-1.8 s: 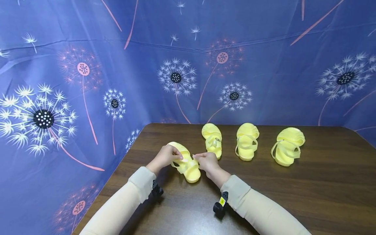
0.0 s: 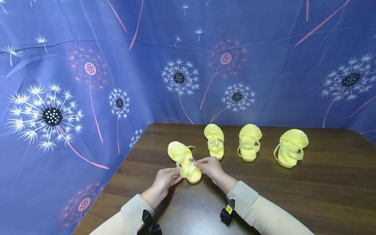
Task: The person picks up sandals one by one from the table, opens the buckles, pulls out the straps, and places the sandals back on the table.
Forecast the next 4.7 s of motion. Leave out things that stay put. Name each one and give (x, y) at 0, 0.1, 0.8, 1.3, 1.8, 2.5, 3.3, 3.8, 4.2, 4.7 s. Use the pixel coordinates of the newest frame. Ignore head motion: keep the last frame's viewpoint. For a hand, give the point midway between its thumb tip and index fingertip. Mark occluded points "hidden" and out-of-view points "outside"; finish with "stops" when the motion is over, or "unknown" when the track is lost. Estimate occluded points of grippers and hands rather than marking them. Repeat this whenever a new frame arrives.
yellow sandal: (185, 162) (185, 162) (185, 161) (185, 161) (184, 158) (184, 155) (184, 153) stops
left hand: (183, 170) (184, 170) (186, 171) (186, 170) (186, 167) (185, 163) (185, 161) stops
right hand: (198, 166) (199, 166) (199, 166) (198, 166) (198, 163) (197, 160) (196, 158) stops

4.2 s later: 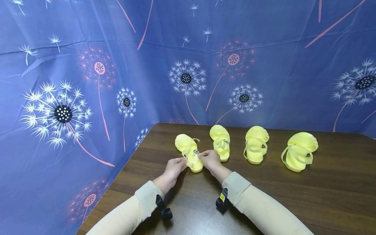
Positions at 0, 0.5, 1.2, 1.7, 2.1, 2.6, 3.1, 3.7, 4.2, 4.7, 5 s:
yellow sandal: (190, 153) (190, 152) (189, 150) (189, 150) (189, 149) (188, 148) (187, 147) stops
left hand: (190, 160) (191, 159) (190, 158) (190, 157) (190, 156) (189, 155) (188, 154) (189, 152) stops
right hand: (202, 158) (202, 157) (202, 156) (202, 155) (201, 154) (201, 153) (200, 152) (200, 151) stops

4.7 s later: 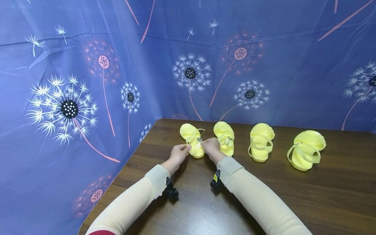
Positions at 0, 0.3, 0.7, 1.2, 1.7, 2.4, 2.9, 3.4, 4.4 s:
left hand: (193, 147) (193, 147) (194, 145) (190, 142) (191, 140) (198, 134) (202, 132) (207, 131) (218, 129)
right hand: (204, 145) (205, 145) (205, 144) (206, 143) (207, 139) (210, 135) (213, 131) (216, 129) (224, 125)

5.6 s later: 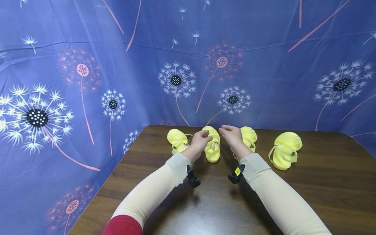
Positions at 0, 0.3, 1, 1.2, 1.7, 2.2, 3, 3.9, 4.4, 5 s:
left hand: (215, 134) (222, 133) (233, 136) (237, 139) (240, 141) (242, 144) (243, 150) (243, 153) (243, 155) (242, 157)
right hand: (225, 128) (229, 128) (239, 128) (242, 129) (253, 132) (258, 138) (260, 146) (260, 150) (261, 151) (260, 153)

